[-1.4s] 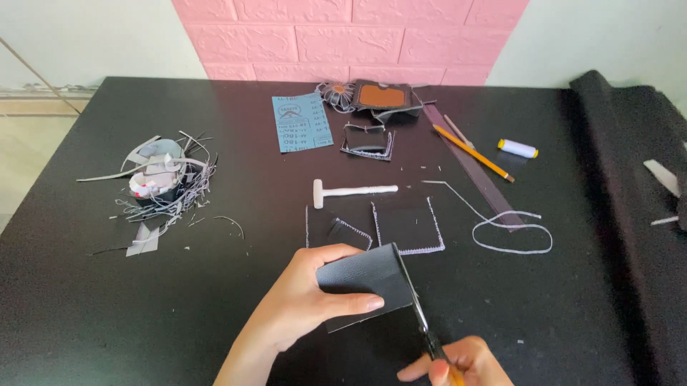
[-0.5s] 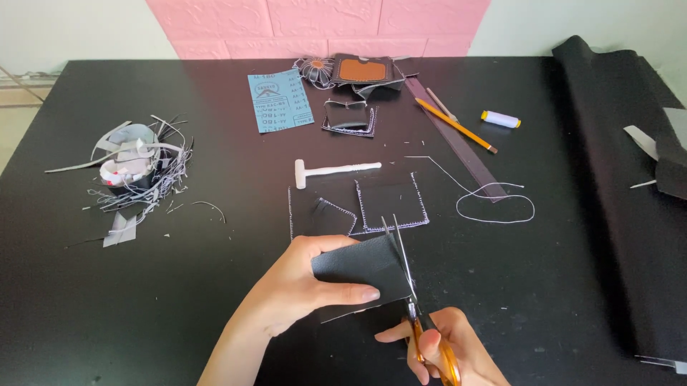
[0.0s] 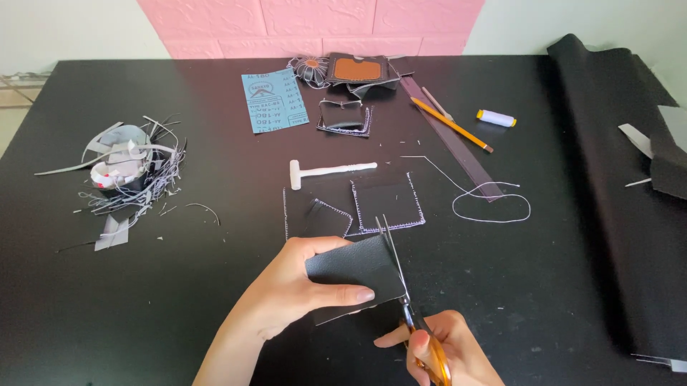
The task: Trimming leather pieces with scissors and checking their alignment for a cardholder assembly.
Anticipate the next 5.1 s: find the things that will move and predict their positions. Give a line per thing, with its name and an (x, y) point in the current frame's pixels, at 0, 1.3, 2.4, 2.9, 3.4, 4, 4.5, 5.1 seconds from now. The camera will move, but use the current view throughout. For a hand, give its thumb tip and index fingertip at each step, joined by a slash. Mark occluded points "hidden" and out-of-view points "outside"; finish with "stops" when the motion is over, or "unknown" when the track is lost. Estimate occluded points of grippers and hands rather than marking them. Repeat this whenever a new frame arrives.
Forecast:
orange-handled scissors: (407, 303) (416, 306) (415, 306) (413, 313) (411, 314) (447, 274) (407, 275) (403, 283)
plain dark gray leather piece: (356, 278) (347, 268) (350, 277) (340, 270) (337, 265) (367, 307) (361, 277) (365, 287)
left hand: (373, 296)/(371, 277) (354, 279)/(363, 264) (353, 283)/(365, 270) (340, 265)/(347, 265) (335, 254)/(344, 255) (369, 291)/(358, 291) (368, 251)/(368, 249) (374, 261)/(374, 261)
right hand: (416, 326)/(419, 382) (414, 337)/(393, 355) (425, 336)/(393, 352) (424, 349)/(395, 361) (421, 352)/(397, 365) (403, 311)/(400, 308) (415, 293)/(397, 336) (410, 314)/(415, 347)

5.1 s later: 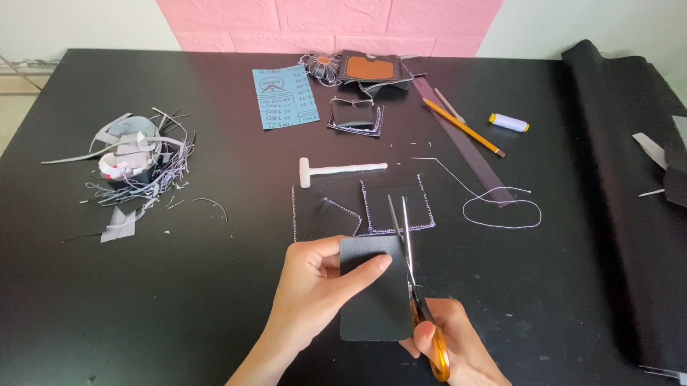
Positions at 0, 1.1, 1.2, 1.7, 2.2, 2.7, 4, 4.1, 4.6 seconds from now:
orange-handled scissors: (413, 285) (421, 310) (421, 314) (443, 294) (459, 251) (399, 270) (403, 281) (405, 284) (404, 295)
plain dark gray leather piece: (376, 288) (348, 288) (347, 287) (350, 297) (357, 256) (338, 254) (337, 254) (335, 252) (328, 241)
left hand: (386, 262)/(385, 261) (368, 264)/(345, 282) (369, 265)/(330, 284) (377, 283)/(348, 295) (374, 258)/(367, 216) (356, 242)/(353, 219) (355, 247)/(353, 223) (352, 245)/(349, 222) (344, 236)/(326, 197)
right hand: (421, 317)/(423, 350) (431, 350)/(400, 358) (437, 357)/(404, 366) (452, 335)/(422, 352) (396, 271)/(409, 278) (408, 298)/(379, 327) (406, 306)/(387, 345) (412, 311)/(389, 349) (412, 327)/(395, 362)

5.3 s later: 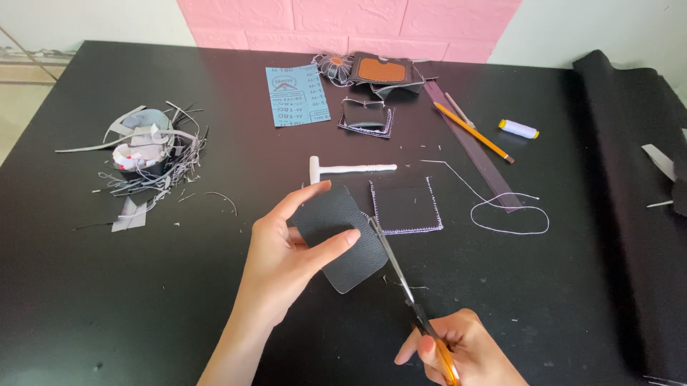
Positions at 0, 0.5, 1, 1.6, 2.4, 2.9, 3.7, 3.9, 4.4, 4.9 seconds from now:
orange-handled scissors: (412, 300) (434, 288) (413, 285) (411, 287) (413, 294) (416, 301) (450, 275) (443, 276) (466, 283) (494, 283)
plain dark gray leather piece: (340, 238) (359, 259) (376, 292) (378, 294) (374, 297) (368, 302) (366, 239) (359, 235) (346, 203) (298, 188)
left hand: (354, 235)/(335, 187) (365, 236)/(363, 228) (387, 269)/(393, 254) (386, 260)/(363, 282) (381, 249)/(361, 281) (380, 255)/(390, 265) (381, 246)/(366, 226) (373, 243)/(362, 218) (312, 197)/(338, 183) (291, 197)/(294, 176)
right hand: (424, 332)/(401, 364) (452, 315)/(425, 351) (421, 322)/(392, 344) (431, 332)/(426, 361) (414, 332)/(429, 370) (414, 346)/(426, 355) (440, 290)/(397, 316) (446, 295)/(395, 317) (458, 317)/(490, 311) (524, 327)/(533, 287)

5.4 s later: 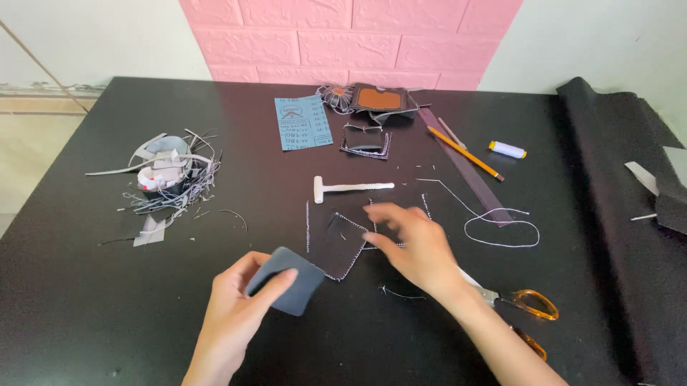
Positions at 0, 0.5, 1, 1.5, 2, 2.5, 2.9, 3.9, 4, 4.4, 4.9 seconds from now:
plain dark gray leather piece: (287, 281) (253, 305) (271, 326) (289, 347) (289, 347) (289, 347) (289, 347) (318, 318) (335, 286) (367, 269) (428, 202)
stitched leather card-slot pocket: (338, 247) (332, 244) (415, 213) (447, 237) (435, 234) (447, 236) (446, 231) (402, 231) (402, 211) (366, 215) (361, 198)
thin leather trimming: (401, 295) (401, 295) (401, 295) (348, 281) (214, 214) (225, 200) stops
left hand: (290, 272)/(287, 273) (240, 249)/(272, 280) (401, 345)/(417, 307) (357, 310)/(346, 266) (209, 218)/(213, 214) (219, 212)/(222, 205) (356, 331)/(382, 301) (333, 242)/(335, 275) (328, 212)/(354, 233) (353, 199)/(357, 200) (341, 194)/(352, 190)
right hand: (370, 244)/(367, 216) (357, 241)/(358, 233) (460, 212)/(461, 206) (488, 232)/(488, 226) (483, 232)/(484, 228) (493, 237)/(496, 231) (491, 237)/(492, 232) (447, 231)/(446, 224) (440, 214)/(437, 211) (399, 233)/(403, 221) (451, 210)/(445, 212)

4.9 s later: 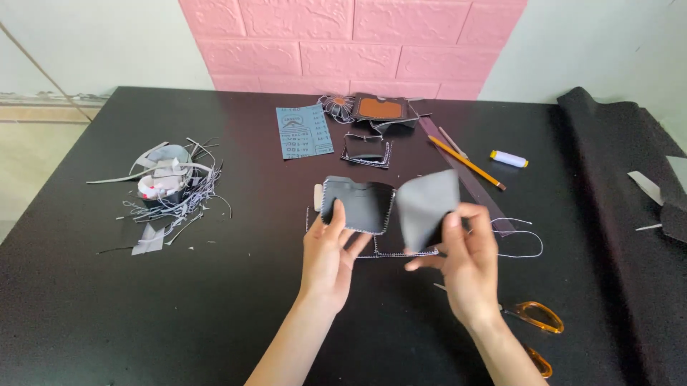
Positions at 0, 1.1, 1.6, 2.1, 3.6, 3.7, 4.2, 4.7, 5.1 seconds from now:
orange-handled scissors: (494, 307) (494, 307) (494, 307) (494, 307) (494, 307) (494, 307) (505, 316) (491, 298) (412, 317)
plain dark gray leather piece: (427, 210) (397, 215) (407, 204) (402, 204) (385, 192) (385, 192) (369, 195) (350, 249) (354, 262)
stitched leather card-slot pocket: (357, 206) (389, 236) (400, 231) (400, 231) (380, 224) (378, 224) (360, 236) (341, 301) (344, 315)
left hand: (339, 202)/(351, 198) (401, 234)/(382, 216) (390, 228)/(388, 208) (374, 230)/(374, 214) (379, 227)/(381, 207) (373, 230)/(378, 207) (354, 243)/(356, 207) (333, 303)/(343, 269) (335, 316)/(347, 280)
right hand: (451, 219)/(445, 220) (408, 238)/(420, 210) (429, 222)/(433, 211) (420, 224)/(425, 210) (483, 252)/(480, 235) (500, 286)/(492, 263) (530, 367)/(541, 333) (476, 347)/(462, 331) (413, 350)/(379, 333)

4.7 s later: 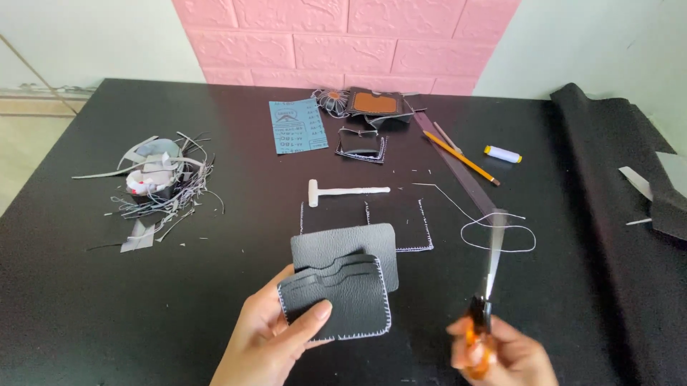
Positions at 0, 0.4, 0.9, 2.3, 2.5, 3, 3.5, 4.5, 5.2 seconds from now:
orange-handled scissors: (485, 295) (408, 315) (401, 306) (401, 323) (400, 322) (399, 321) (395, 322) (263, 317) (400, 316)
plain dark gray leather piece: (345, 247) (349, 260) (346, 259) (345, 268) (344, 267) (342, 266) (337, 267) (191, 292) (277, 279)
stitched leather card-slot pocket: (336, 300) (339, 315) (338, 313) (338, 319) (339, 318) (338, 317) (333, 320) (189, 343) (281, 325)
left hand: (328, 303)/(338, 267) (330, 316)/(343, 278) (331, 312)/(340, 278) (333, 322)/(348, 288) (334, 321)/(347, 286) (333, 320)/(346, 284) (327, 324)/(340, 289) (179, 354)/(193, 322) (273, 332)/(285, 303)
right hand: (471, 344)/(457, 328) (409, 348)/(374, 331) (417, 364)/(383, 358) (420, 377)/(396, 382) (422, 370)/outside (412, 366)/outside (400, 363)/outside (277, 346)/(289, 381) (407, 367)/(426, 343)

